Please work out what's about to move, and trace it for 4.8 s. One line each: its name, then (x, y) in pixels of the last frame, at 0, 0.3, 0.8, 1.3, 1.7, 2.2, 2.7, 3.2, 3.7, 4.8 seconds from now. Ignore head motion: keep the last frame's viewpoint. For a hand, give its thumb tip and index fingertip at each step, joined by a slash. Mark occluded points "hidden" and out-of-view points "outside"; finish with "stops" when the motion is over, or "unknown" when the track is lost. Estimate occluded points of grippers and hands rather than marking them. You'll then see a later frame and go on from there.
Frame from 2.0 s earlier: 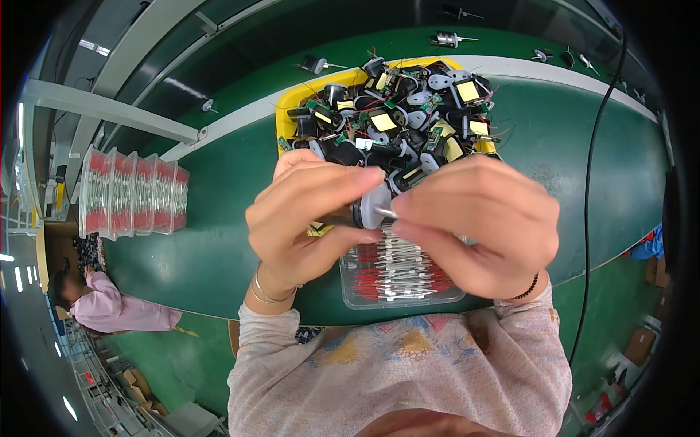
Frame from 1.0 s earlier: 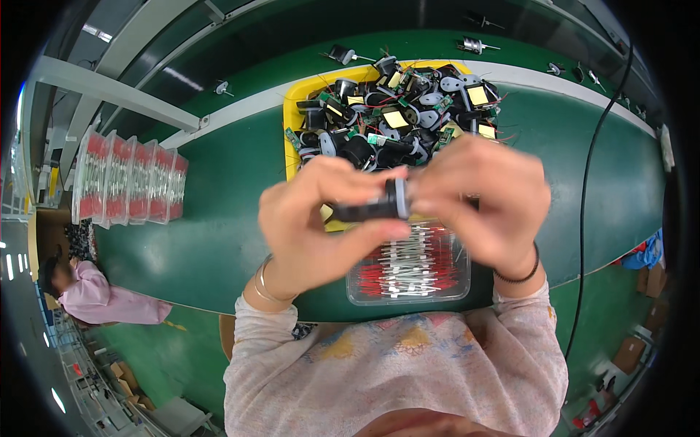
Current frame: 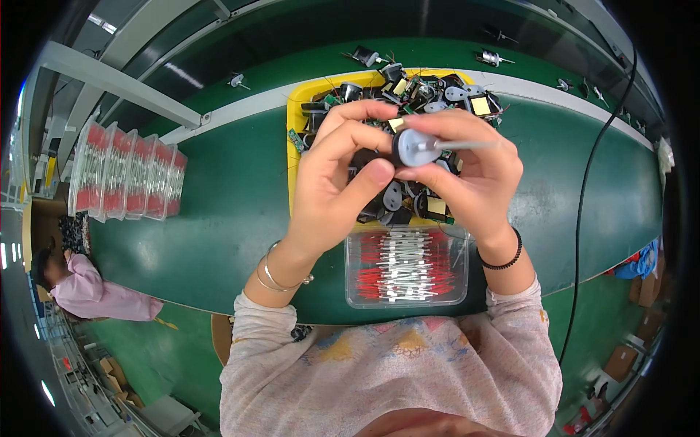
black housing with grey cap: (407, 149) (395, 183) (394, 170) (337, 50) (341, 54) (350, 62) (369, 80) stops
metal probe with red wires: (457, 145) (434, 216) (415, 207) (355, 46) hidden hidden hidden (401, 70) stops
black housing with grey cap: hidden hidden hidden hidden hidden hidden (385, 179) (393, 213) (402, 220) (398, 203)
metal probe with red wires: hidden hidden hidden hidden hidden hidden (399, 286) (469, 169) (526, 155) (487, 258)
left hand: (398, 173)/(389, 152) (394, 190)/(383, 172) (385, 175)/(378, 163) (334, 51)/(326, 50) (424, 96)/(405, 81) (384, 82)/(396, 61) (391, 203)/(383, 145) (402, 248)/(414, 192) (420, 267)/(423, 207) (417, 218)/(397, 180)
right hand: (407, 163)/(410, 123) (409, 181)/(408, 153) (415, 171)/(410, 142) (489, 146)/(509, 103) (492, 175)/(504, 141) (423, 263)/(422, 255) (410, 286)/(410, 279) (488, 161)/(478, 138) (507, 169)/(517, 147) (453, 245)/(489, 237)

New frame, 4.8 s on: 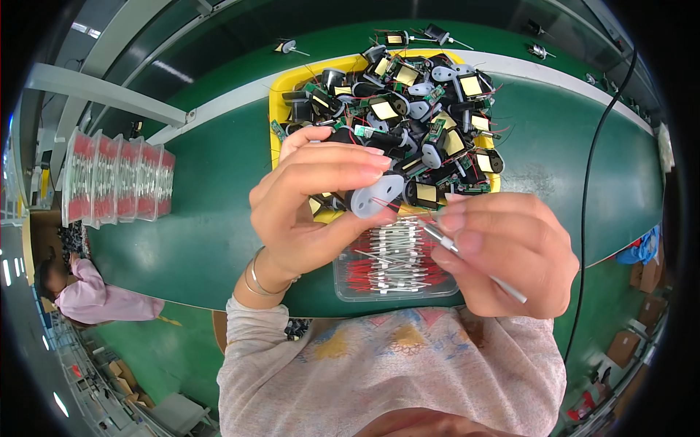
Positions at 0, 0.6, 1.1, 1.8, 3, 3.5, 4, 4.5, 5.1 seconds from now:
black housing with grey cap: (372, 197) (370, 192) (375, 199) (373, 199) (378, 218) (373, 262) (368, 162) (380, 150) (336, 44)
metal probe with red wires: (470, 260) (441, 267) (472, 248) (446, 268) (407, 220) (401, 260) (409, 101) (423, 105) (359, 34)
left hand: (395, 212)/(367, 173) (391, 210)/(357, 172) (395, 212)/(365, 179) (392, 214)/(361, 181) (381, 238)/(356, 220) (379, 279)/(360, 258) (361, 179)/(346, 168) (375, 158)/(360, 148) (326, 32)/(321, 29)
right hand: (433, 243)/(470, 237) (411, 247)/(458, 253) (436, 231)/(469, 221) (423, 248)/(463, 251) (441, 246)/(440, 221) (426, 277)/(424, 255) (416, 124)/(407, 65) (417, 118)/(412, 104) (586, 114)/(580, 59)

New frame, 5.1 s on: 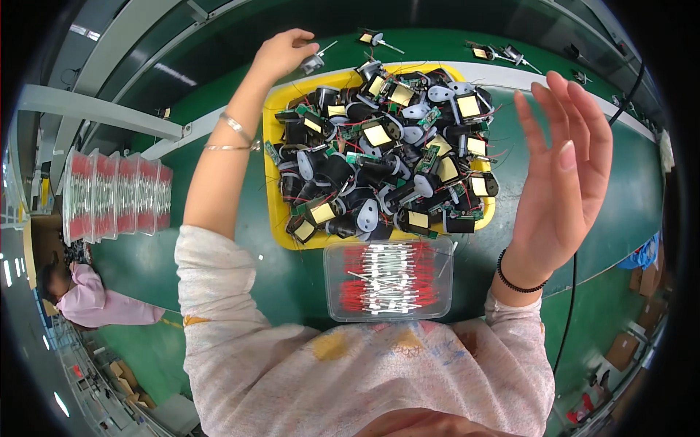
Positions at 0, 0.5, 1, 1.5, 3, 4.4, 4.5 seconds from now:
black housing with grey cap: hidden hidden (313, 121) (313, 176) (377, 228) (364, 228) (366, 228)
metal probe with red wires: hidden hidden hidden (362, 294) (488, 244) (453, 311) (455, 306)
left hand: (316, 45)/(312, 41) (306, 131)/(319, 110) (308, 133)/(315, 109) (331, 194)/(316, 142) (393, 253)/(368, 206) (388, 249)/(349, 211) (387, 248)/(356, 213)
right hand: (577, 150)/(577, 84) (441, 271)/(442, 235) (378, 282)/(378, 271) (386, 303)/(370, 285) (463, 246)/(489, 228) (425, 284)/(452, 293) (425, 281)/(452, 289)

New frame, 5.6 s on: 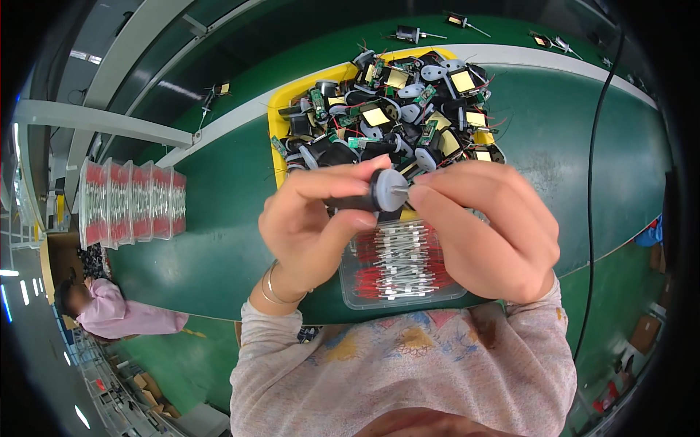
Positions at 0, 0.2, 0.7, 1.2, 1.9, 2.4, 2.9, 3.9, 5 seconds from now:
black housing with grey cap: (372, 191) (379, 221) (375, 208) (360, 160) hidden hidden (318, 66) stops
metal probe with red wires: (402, 190) (405, 222) (413, 205) (411, 116) hidden hidden (338, 53) stops
black housing with grey cap: hidden hidden hidden hidden hidden hidden (329, 174) (327, 241) (382, 157)
metal probe with red wires: hidden hidden hidden hidden hidden hidden hidden (427, 112) (468, 160)
left hand: (385, 225)/(353, 190) (379, 233)/(363, 216) (383, 218)/(372, 198) (356, 168)/(347, 152) (343, 61)/(343, 49) (352, 55)/(347, 58) (283, 137)/(342, 157) (345, 154)/(350, 128) (371, 164)/(370, 150)
right hand: (435, 220)/(427, 195) (430, 255)/(426, 221) (431, 220)/(420, 194) (402, 114)/(398, 104) (548, 87)/(528, 52) (436, 238)/(434, 227) (421, 263)/(416, 252) (450, 116)/(422, 98) (491, 177)/(455, 149)

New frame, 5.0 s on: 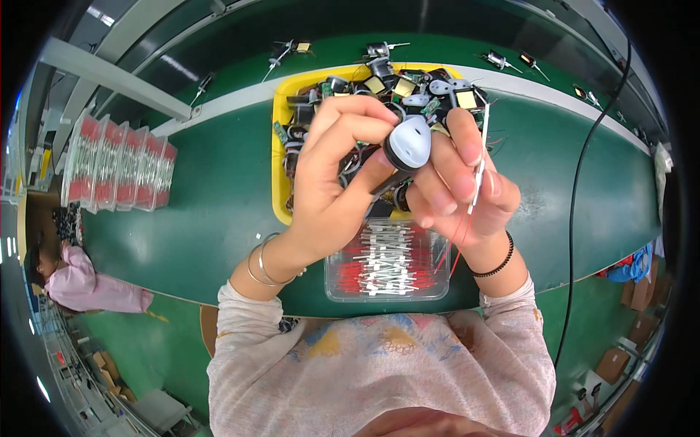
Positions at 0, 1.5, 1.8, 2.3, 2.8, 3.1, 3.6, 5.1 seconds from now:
black housing with grey cap: (402, 151) (395, 171) (392, 165) (389, 165) (382, 174) (371, 163) (375, 185) (375, 111)
metal probe with red wires: (480, 164) (504, 165) (481, 207) (448, 210) (414, 174) (415, 167) (411, 187) (418, 101)
left hand: (387, 156)/(390, 143) (404, 176)/(410, 141) (399, 171)/(404, 137) (388, 171)/(398, 138) (395, 212)/(374, 150) (390, 192)/(368, 155) (376, 204)/(371, 178) (342, 118)/(358, 120)
right hand: (498, 181)/(471, 153) (471, 180)/(503, 159) (439, 212)/(477, 195) (415, 206)/(448, 200) (428, 187)/(436, 168) (427, 179)/(425, 157) (435, 220)/(425, 172) (374, 140)/(378, 95)

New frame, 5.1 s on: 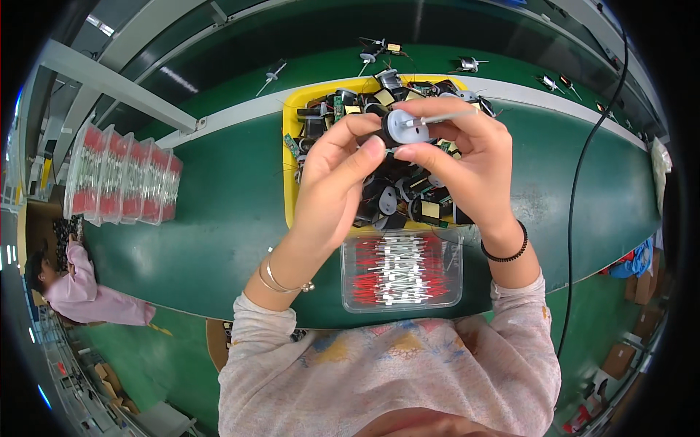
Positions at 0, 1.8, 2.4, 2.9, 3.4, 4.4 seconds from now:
black housing with grey cap: (400, 128) hidden (368, 63) stops
metal probe with red wires: (440, 118) hidden (389, 56) stops
black housing with grey cap: hidden hidden (294, 127) (308, 134) (410, 174) (408, 187)
metal probe with red wires: hidden hidden hidden (407, 254) (517, 183) (502, 212)
left hand: (367, 134)/(381, 135) (367, 93)/(363, 74) (297, 151)/(303, 93) (320, 157)/(298, 108) (409, 196)/(401, 151) (406, 200)/(408, 160)
right hand: (397, 155)/(401, 112) (470, 243)/(467, 218) (414, 263)/(410, 253) (420, 272)/(404, 239) (486, 188)/(513, 168) (471, 206)/(497, 188)

